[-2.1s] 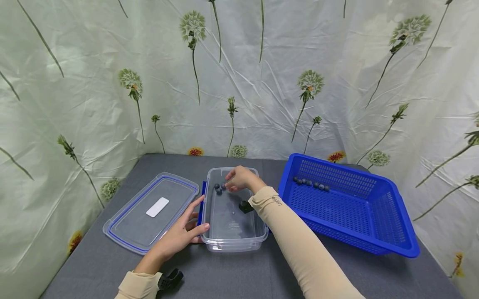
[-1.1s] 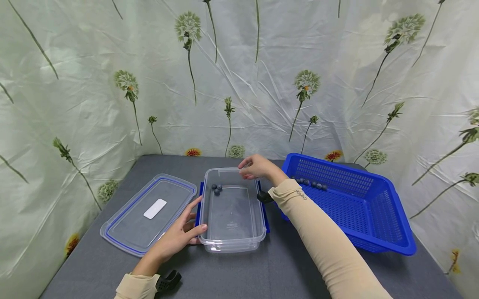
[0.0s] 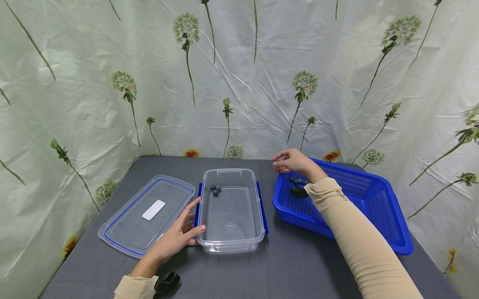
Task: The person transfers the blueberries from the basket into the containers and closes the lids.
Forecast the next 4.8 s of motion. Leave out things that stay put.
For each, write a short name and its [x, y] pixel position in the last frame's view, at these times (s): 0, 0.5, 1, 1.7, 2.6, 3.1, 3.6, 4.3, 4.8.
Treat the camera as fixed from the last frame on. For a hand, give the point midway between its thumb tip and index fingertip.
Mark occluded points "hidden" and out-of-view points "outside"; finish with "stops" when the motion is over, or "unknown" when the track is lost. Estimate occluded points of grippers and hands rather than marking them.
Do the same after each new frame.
blueberry: [323, 188] [323, 188] [323, 188] [323, 188] [323, 188] [323, 188] [323, 187] [320, 180] [313, 174]
right hand: [272, 163] [293, 161] [311, 164] [322, 176] [323, 188] [324, 189] [325, 187] [319, 180] [313, 174]

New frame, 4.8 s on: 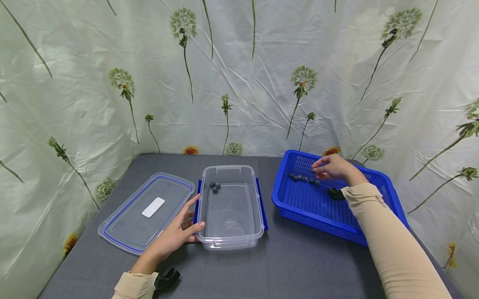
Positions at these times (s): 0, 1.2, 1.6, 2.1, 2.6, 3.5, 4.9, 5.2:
blueberry: [313, 170] [280, 161] [267, 162] [251, 165] [238, 171] [226, 182] stops
right hand: [313, 171] [280, 161] [267, 161] [249, 164] [237, 170] [224, 182] [223, 179] [228, 175]

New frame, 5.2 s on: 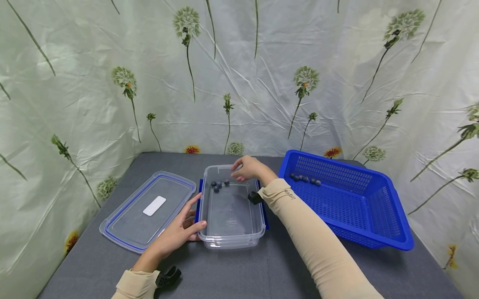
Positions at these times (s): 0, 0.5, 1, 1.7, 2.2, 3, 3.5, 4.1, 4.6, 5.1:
right hand: [229, 174] [239, 166] [253, 161] [278, 158] [295, 160] [315, 168] [318, 175] [318, 183] stops

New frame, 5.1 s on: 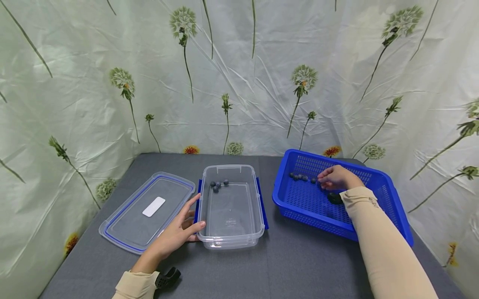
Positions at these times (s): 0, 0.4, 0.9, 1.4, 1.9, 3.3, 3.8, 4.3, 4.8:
blueberry: [319, 180] [316, 176] [314, 171] [310, 165] [300, 159] [255, 163] [239, 169] [228, 180] [224, 186]
right hand: [319, 181] [318, 177] [314, 172] [310, 166] [301, 160] [254, 163] [236, 170] [227, 180] [222, 188]

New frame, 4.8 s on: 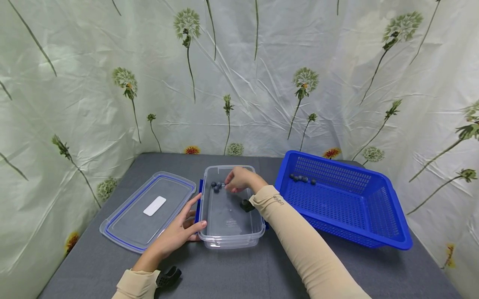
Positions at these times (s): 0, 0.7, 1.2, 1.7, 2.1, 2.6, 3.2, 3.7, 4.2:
right hand: [223, 188] [221, 190] [224, 181] [241, 166] [259, 160] [277, 158] [299, 162] [309, 173] [310, 181]

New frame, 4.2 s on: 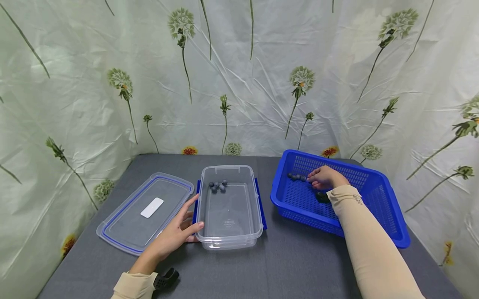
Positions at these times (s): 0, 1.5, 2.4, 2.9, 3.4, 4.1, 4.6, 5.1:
blueberry: [309, 181] [307, 175] [293, 158] [282, 154] [272, 155] [253, 159] [243, 165] [234, 170]
right hand: [308, 180] [305, 174] [292, 157] [281, 154] [270, 154] [251, 158] [240, 164] [231, 171]

